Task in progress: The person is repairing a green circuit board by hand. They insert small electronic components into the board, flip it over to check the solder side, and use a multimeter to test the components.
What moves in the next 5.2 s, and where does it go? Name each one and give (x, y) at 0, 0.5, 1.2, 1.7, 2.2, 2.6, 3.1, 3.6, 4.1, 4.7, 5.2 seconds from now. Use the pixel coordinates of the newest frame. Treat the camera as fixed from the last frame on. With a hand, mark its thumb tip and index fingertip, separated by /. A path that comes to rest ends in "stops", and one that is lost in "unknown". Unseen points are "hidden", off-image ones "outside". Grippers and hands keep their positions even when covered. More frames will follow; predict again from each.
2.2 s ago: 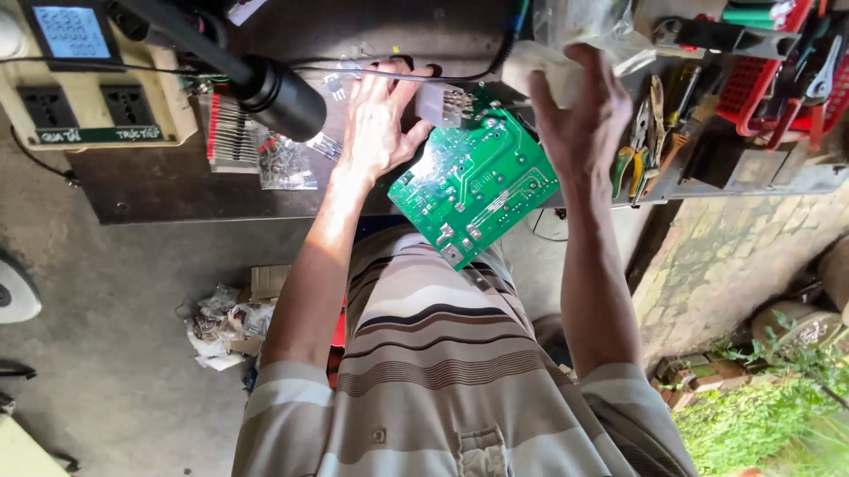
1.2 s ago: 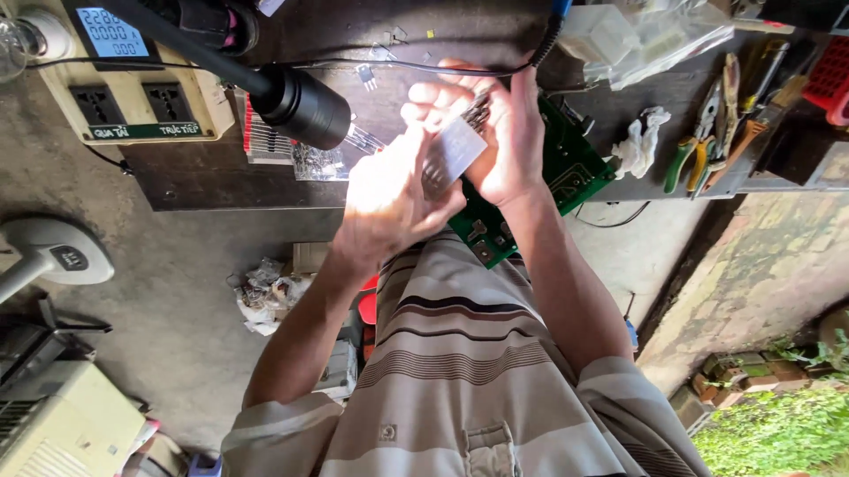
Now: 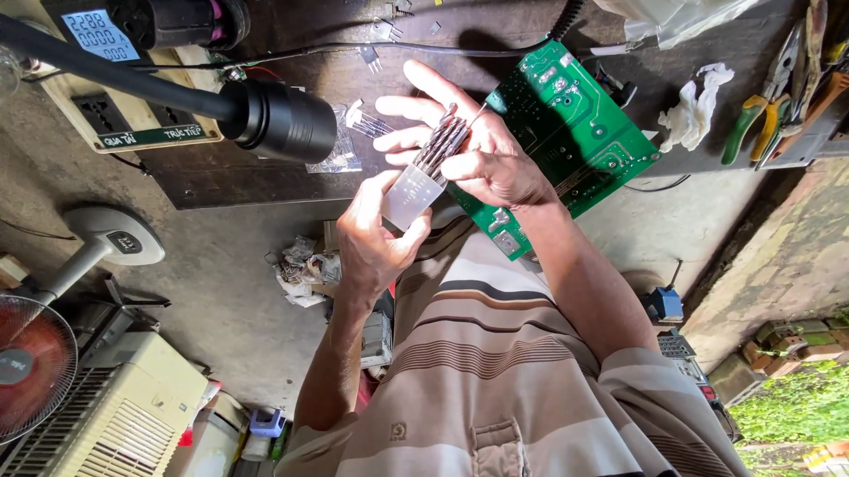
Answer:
metal desoldering needle: hidden hidden hidden (524, 176) (480, 163) (462, 163) (481, 133) (462, 147) (439, 164) (437, 167) (437, 171)
diode with bent leads: hidden hidden hidden (416, 98) (408, 116) (403, 130) (422, 129) (424, 144) (427, 159) (425, 166) hidden
left hand: (424, 208)/(403, 177) (427, 204)/(402, 170) (502, 47)/(484, 42) (380, 123)/(381, 116) (408, 105)/(415, 103) (390, 120)/(400, 104) (410, 126)/(412, 109) (409, 132)/(406, 132) (429, 166)/(422, 146) (430, 173)/(423, 155) (428, 175)/(425, 159)
right hand: (447, 170)/(410, 69) (461, 121)/(414, 66) (578, 148)/(579, 116) (512, 178)/(527, 139) (474, 174)/(478, 151) (466, 170)/(462, 155) (487, 141)/(484, 128) (472, 157)/(470, 144) (448, 169)/(448, 160) (452, 169)/(444, 163) (450, 171)/(440, 163)

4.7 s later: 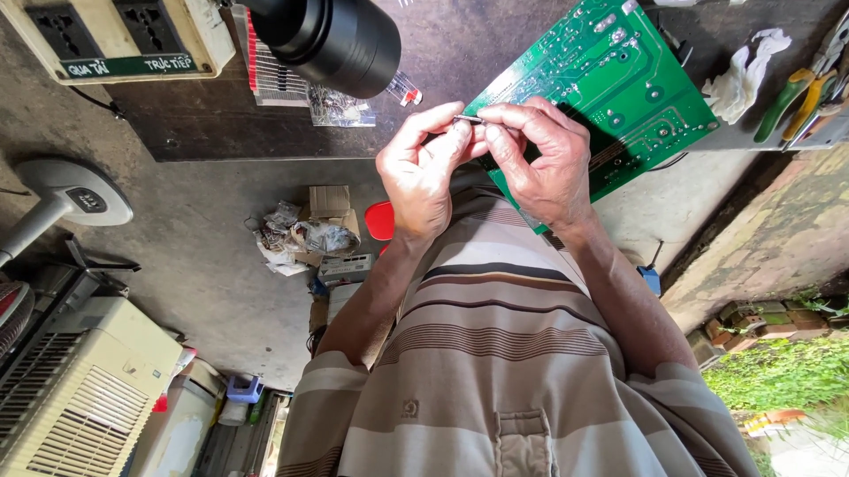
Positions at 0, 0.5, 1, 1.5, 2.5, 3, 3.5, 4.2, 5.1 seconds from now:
green circuit board: (594, 106) (594, 106) (594, 106) (594, 106) (594, 106) (594, 106) (594, 106) (594, 106) (550, 126)
diode with bent leads: (458, 118) hidden hidden hidden (464, 124) (463, 125) (464, 125) (463, 126) (466, 45)
left hand: (463, 127)/(456, 105) (460, 130)/(457, 110) (460, 134)/(456, 121) (459, 134)/(455, 122) (458, 132)/(454, 119) (455, 135)/(451, 122) (456, 135)/(453, 122) (454, 134)/(449, 122) (500, 99)/(510, 91)
right hand: (492, 122)/(484, 115) (490, 124)/(479, 115) (488, 128)/(482, 121) (486, 127)/(480, 119) (482, 125)/(478, 121) (480, 126)/(475, 121) (480, 128)/(476, 120) (481, 131)/(476, 123) (503, 93)/(506, 94)

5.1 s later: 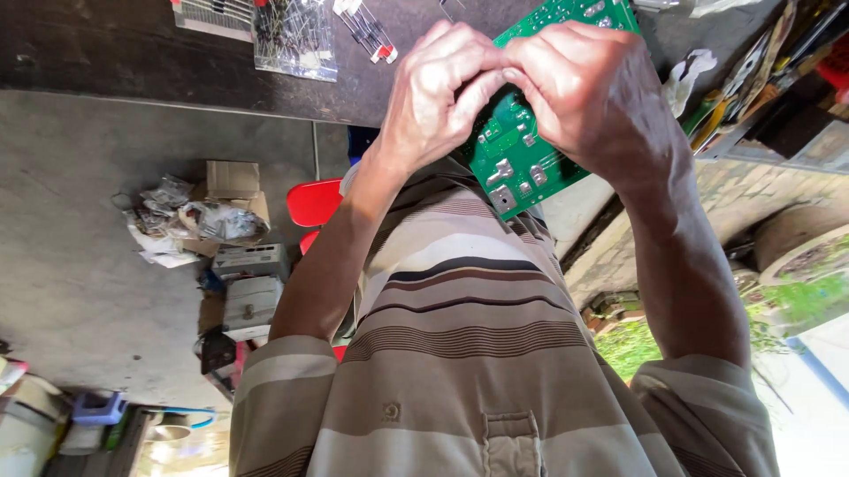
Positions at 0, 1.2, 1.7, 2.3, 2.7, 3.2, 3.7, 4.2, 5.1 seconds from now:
left hand: (506, 67)/(513, 62) (462, 80)/(485, 68) (462, 79)/(486, 68) (462, 77)/(484, 66) (464, 77)/(483, 70) (488, 83)/(487, 90) (494, 70)/(496, 81) (503, 74)/(499, 76) (441, 85)/(454, 63)
right hand: (506, 62)/(509, 65) (500, 50)/(511, 48) (503, 46)/(516, 48) (494, 51)/(522, 51) (492, 47)/(524, 57) (487, 55)/(523, 55) (522, 35)/(522, 57) unknown

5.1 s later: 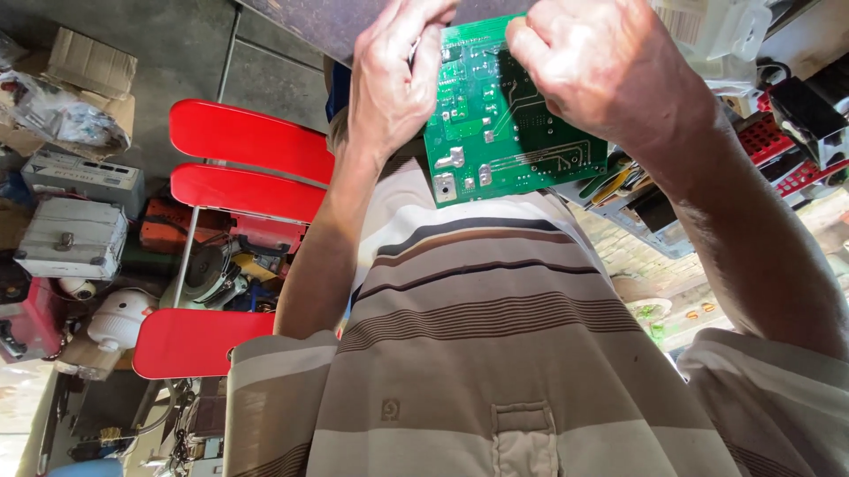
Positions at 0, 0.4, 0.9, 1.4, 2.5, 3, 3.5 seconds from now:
green circuit board: (515, 106) (514, 104) (513, 101) (517, 97) (526, 87) stops
left hand: (431, 26)/(453, 7) (445, 41)/(458, 13) (441, 47)/(461, 14) (449, 45)/(463, 4) (463, 49)/outside (472, 49)/(481, 5) (519, 26)/(519, 19)
right hand: (545, 35)/(538, 46) (505, 41)/(508, 32) (501, 29)/(531, 42) unknown

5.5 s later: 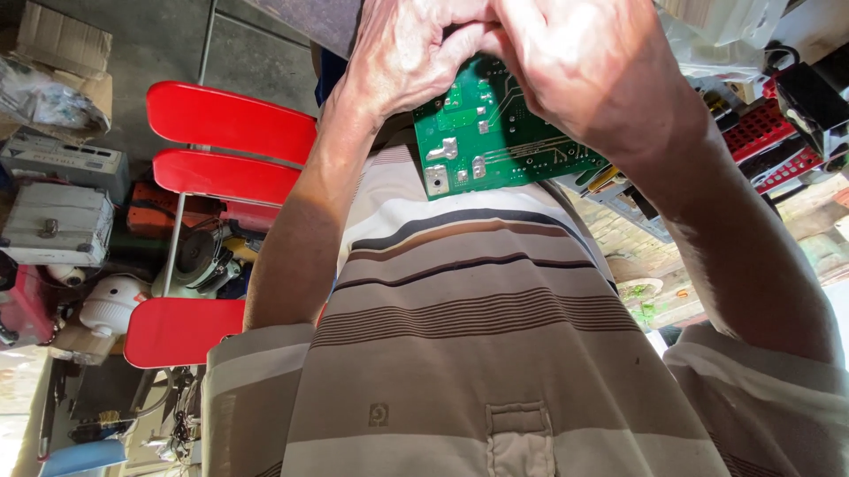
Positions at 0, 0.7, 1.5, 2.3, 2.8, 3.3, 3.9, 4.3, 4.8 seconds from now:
green circuit board: (509, 93) (511, 89) (509, 90) (508, 94) (529, 89) (536, 101) (534, 100) (541, 93) (526, 95)
metal desoldering needle: hidden hidden hidden hidden (643, 105) (625, 137) (631, 127) (627, 112) (623, 100)
left hand: (493, 25)/(509, 33) (494, 19)/(486, 32) (483, 19)/(503, 28) (467, 14)/(487, 23) outside (474, 55)/(505, 23) (460, 55)/(481, 28) (480, 17)/(488, 11) outside
right hand: (474, 20)/(509, 10) (534, 7)/(534, 21) (474, 14)/(501, 6) outside/(541, 13) (683, 110)/(658, 112) (656, 138)/(621, 149) (660, 132)/(624, 139) (655, 119)/(614, 106) (645, 115)/(619, 116)

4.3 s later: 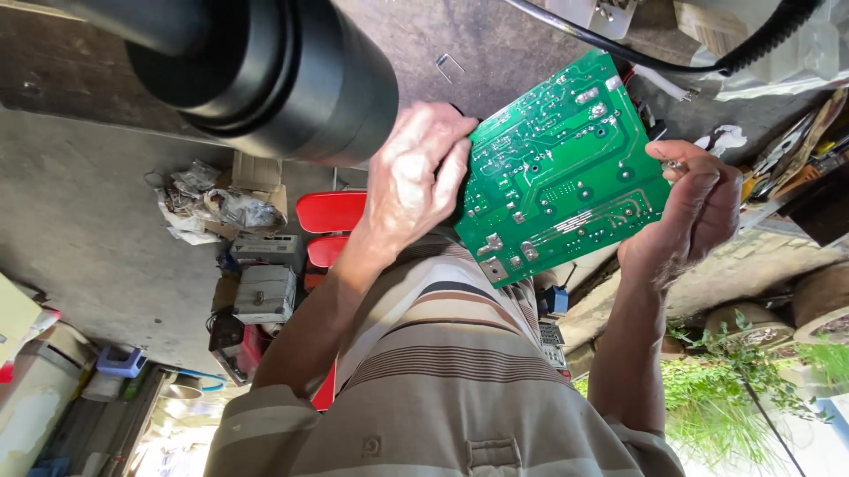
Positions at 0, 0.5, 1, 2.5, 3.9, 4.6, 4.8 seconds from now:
green circuit board: (560, 170) (553, 168) (564, 168) (554, 167) (584, 170) stops
metal desoldering needle: (674, 166) (668, 151) (667, 148) (669, 150) (431, 184) (465, 208) (474, 215)
diode with bent leads: (450, 66) (459, 70) hidden (418, 87) stops
taped strip of a few diodes: (363, 84) (363, 84) (363, 84) (354, 68) (375, 163) (383, 194) (391, 183)
left hand: (466, 134)/(475, 125) (449, 65)/(452, 62) (479, 131)/(483, 128) (378, 106)/(367, 88) (365, 189)/(366, 167) (387, 160)/(393, 144) (405, 142)/(408, 128)
right hand: (707, 171)/(660, 158) (698, 166)/(672, 166) (703, 162)/(672, 165) (704, 160)/(670, 154) (397, 179)/(401, 159) (401, 180)/(391, 199) (414, 179)/(402, 193)

